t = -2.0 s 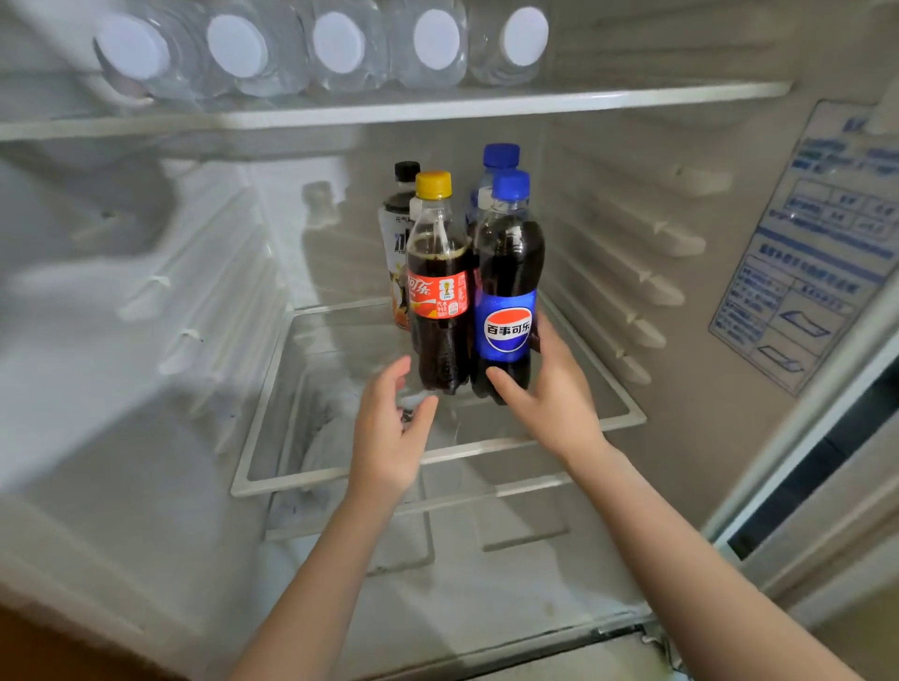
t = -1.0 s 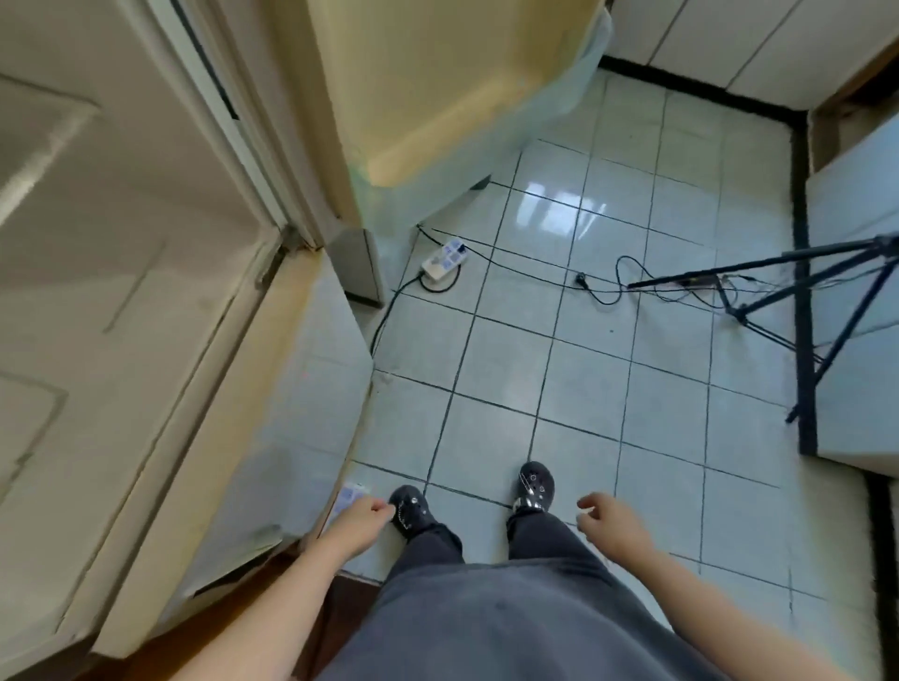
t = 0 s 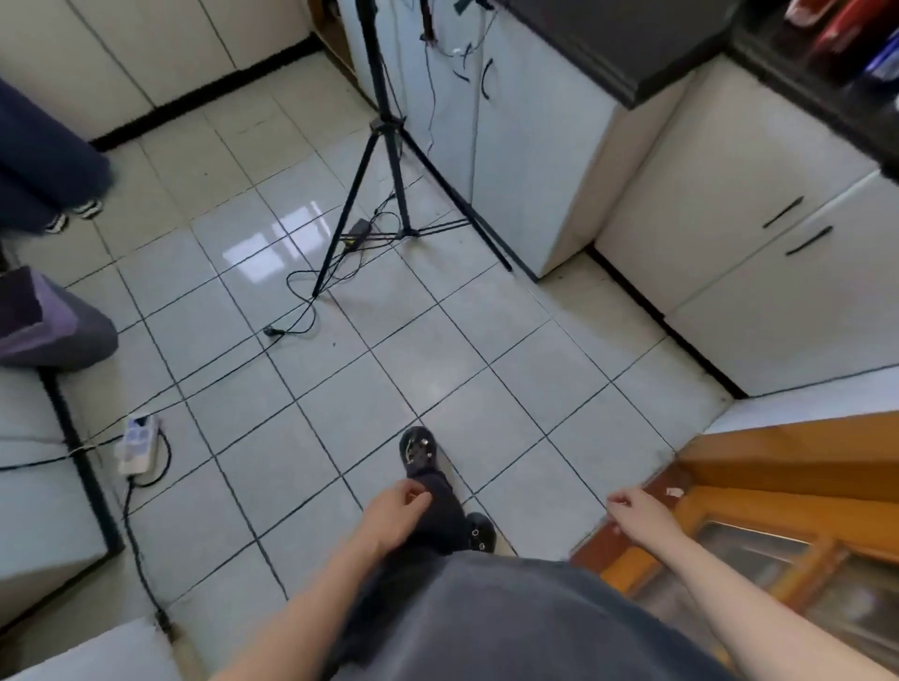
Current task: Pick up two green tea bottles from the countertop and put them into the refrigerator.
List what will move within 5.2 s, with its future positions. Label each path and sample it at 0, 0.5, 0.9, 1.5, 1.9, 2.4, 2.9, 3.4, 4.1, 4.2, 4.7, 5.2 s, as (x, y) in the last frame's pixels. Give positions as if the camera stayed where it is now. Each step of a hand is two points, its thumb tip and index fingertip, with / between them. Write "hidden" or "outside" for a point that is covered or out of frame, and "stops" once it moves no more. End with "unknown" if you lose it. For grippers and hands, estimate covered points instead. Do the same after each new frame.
green tea bottle with amber tea: hidden outside outside outside outside outside outside outside (714, 221) (639, 266) (357, 634) outside
green tea bottle with green cap: hidden outside outside outside outside outside outside outside (814, 148) (744, 172) (376, 407) outside
left hand: (427, 496)/(427, 498) (525, 307)/(513, 318) (691, 219)/(682, 227) outside outside outside outside outside (711, 138)/(704, 140) (620, 191)/(620, 190) outside/(225, 665) outside
right hand: (610, 509)/(604, 514) (717, 443)/(710, 442) (756, 384)/(748, 379) outside outside outside outside outside (840, 66)/(814, 74) (758, 91)/(731, 100) (322, 360)/(302, 366) outside

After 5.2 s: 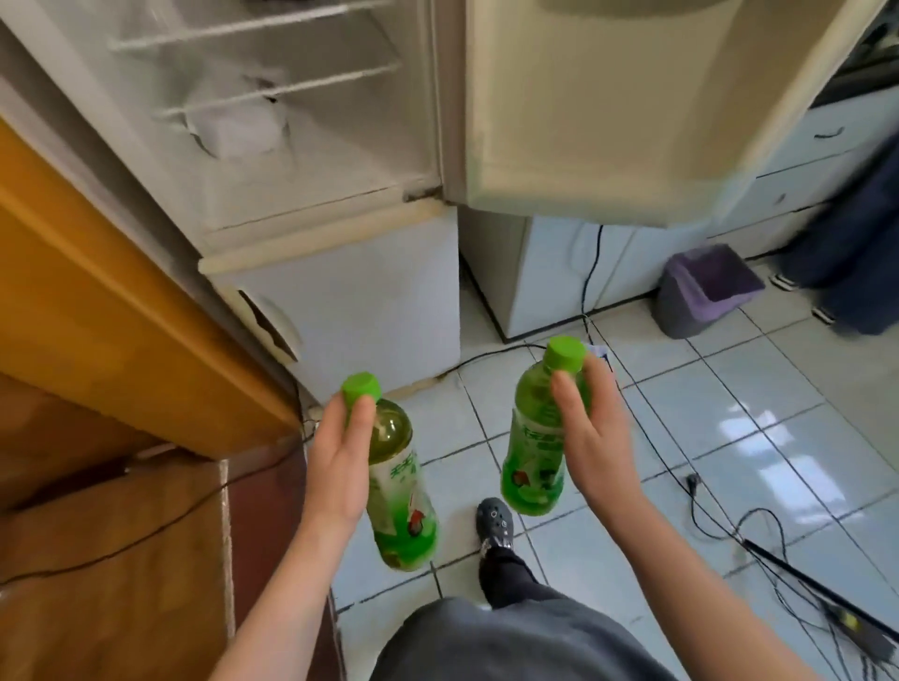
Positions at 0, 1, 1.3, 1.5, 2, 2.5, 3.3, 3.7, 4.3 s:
green tea bottle with amber tea: (393, 477) (278, 162) (243, 52) (238, 14) (264, 15) (279, 29) (274, 9) (268, 4) (268, 4)
green tea bottle with green cap: (542, 433) (363, 94) outside outside outside outside outside outside outside
left hand: (364, 396)/(372, 372) outside outside outside outside outside outside outside (380, 217)/(382, 211)
right hand: (556, 373)/(547, 368) outside outside outside outside outside outside outside (434, 245)/(438, 245)

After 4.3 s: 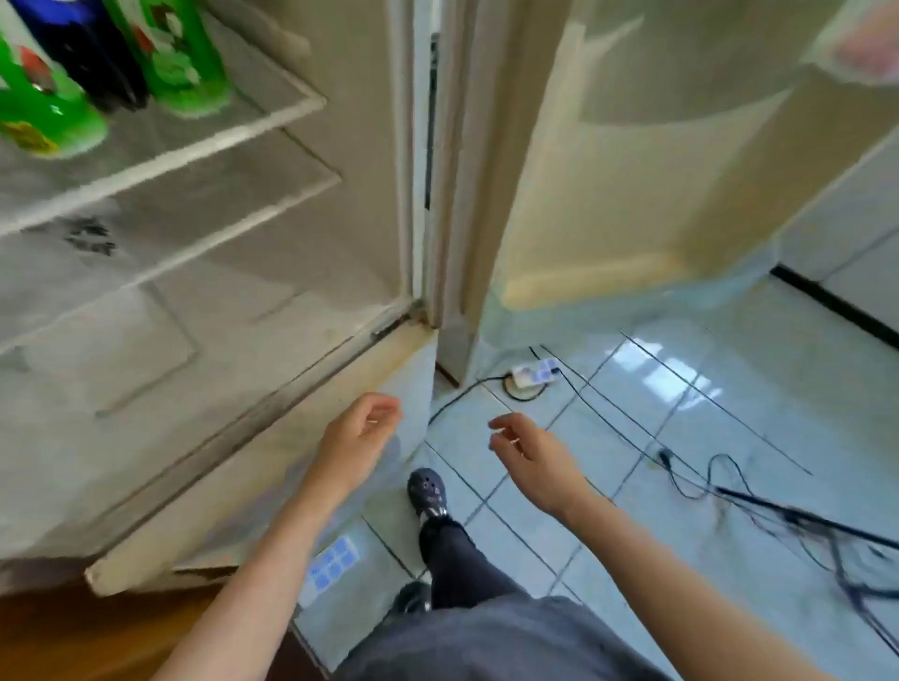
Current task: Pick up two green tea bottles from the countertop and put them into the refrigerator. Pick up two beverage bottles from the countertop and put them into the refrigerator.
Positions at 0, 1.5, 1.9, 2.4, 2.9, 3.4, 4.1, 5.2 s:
left hand: (395, 413)/(401, 410) outside outside outside unknown
right hand: (493, 435)/(487, 424) outside outside outside unknown

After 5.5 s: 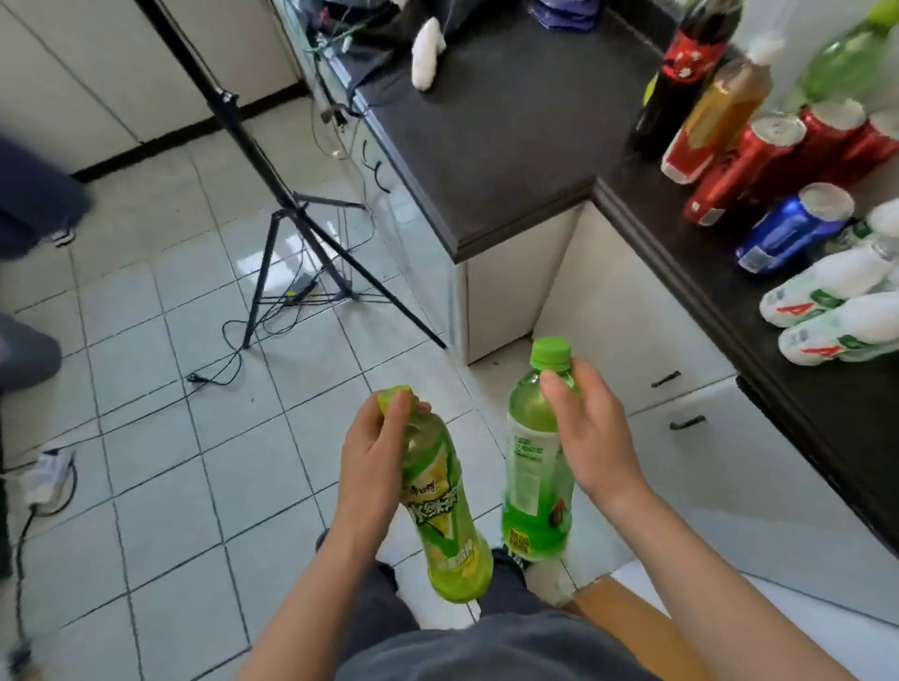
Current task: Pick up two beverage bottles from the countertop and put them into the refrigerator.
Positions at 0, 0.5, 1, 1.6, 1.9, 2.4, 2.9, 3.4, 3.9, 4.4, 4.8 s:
iced green tea bottle with yellow-green label: (435, 498) (19, 651) outside outside hidden hidden hidden hidden hidden hidden hidden
green tea bottle with green cap: (539, 456) (112, 550) outside outside outside hidden hidden hidden hidden hidden hidden
left hand: (402, 390)/(422, 404) outside outside unknown
right hand: (542, 373)/(530, 379) outside/(0, 512) outside outside unknown

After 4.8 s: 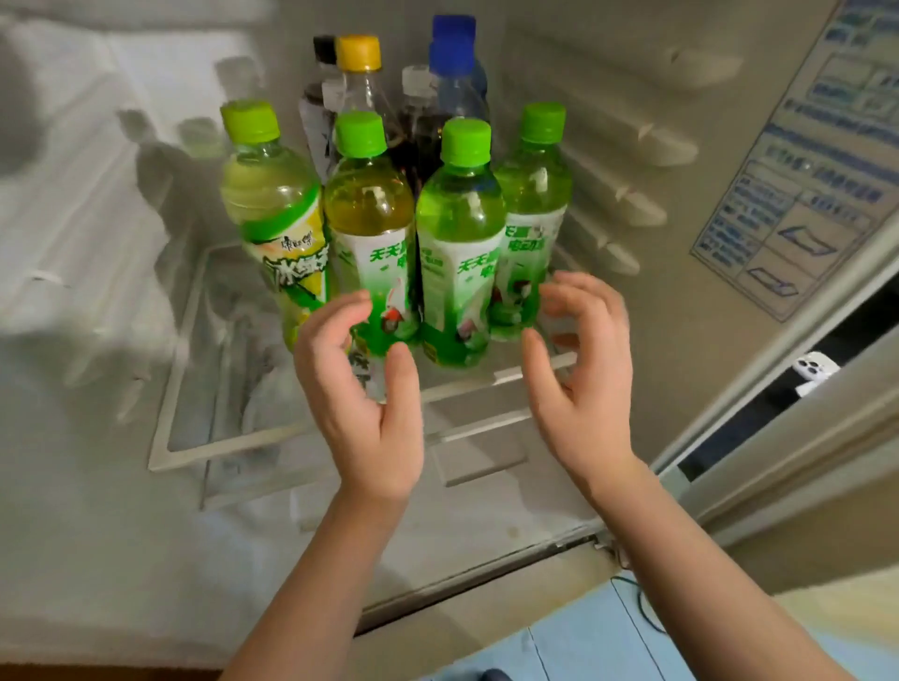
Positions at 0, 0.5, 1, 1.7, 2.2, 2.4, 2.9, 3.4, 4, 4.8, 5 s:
left hand: (389, 344)/(366, 306) (605, 572)/(614, 584) outside unknown
right hand: (532, 327)/(543, 293) (703, 672)/(685, 645) outside unknown

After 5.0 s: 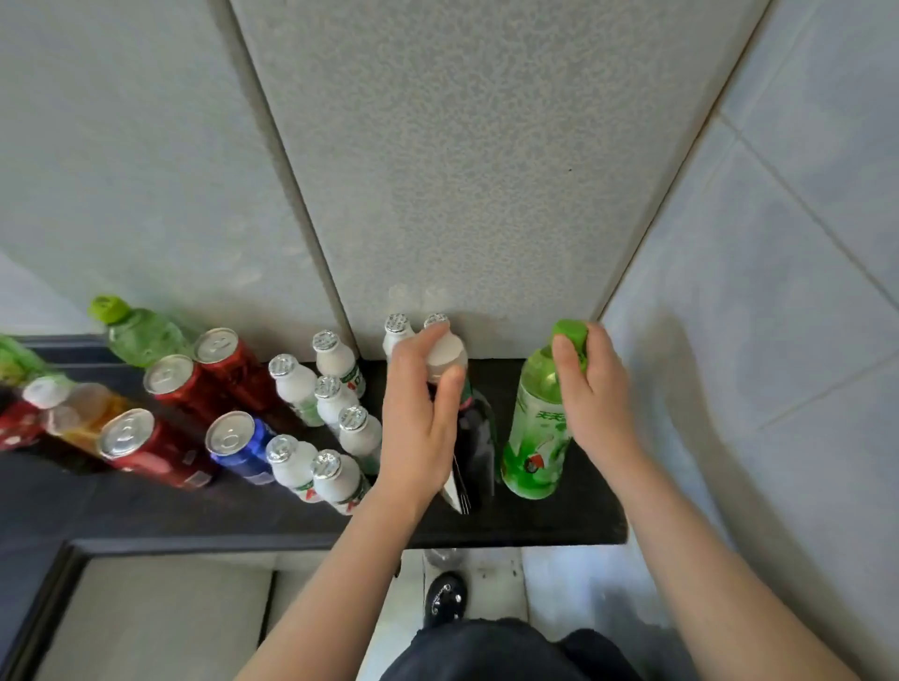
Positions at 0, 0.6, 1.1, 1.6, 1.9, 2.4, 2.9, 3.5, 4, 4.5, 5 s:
dark tea bottle with white cap: (464, 433) outside outside hidden hidden hidden hidden hidden hidden hidden hidden
green tea bottle with green cap: (542, 417) (355, 623) outside hidden hidden hidden hidden hidden hidden hidden hidden
left hand: (454, 361)/(448, 323) outside unknown
right hand: (556, 336)/(554, 339) (188, 661)/(201, 669) outside unknown

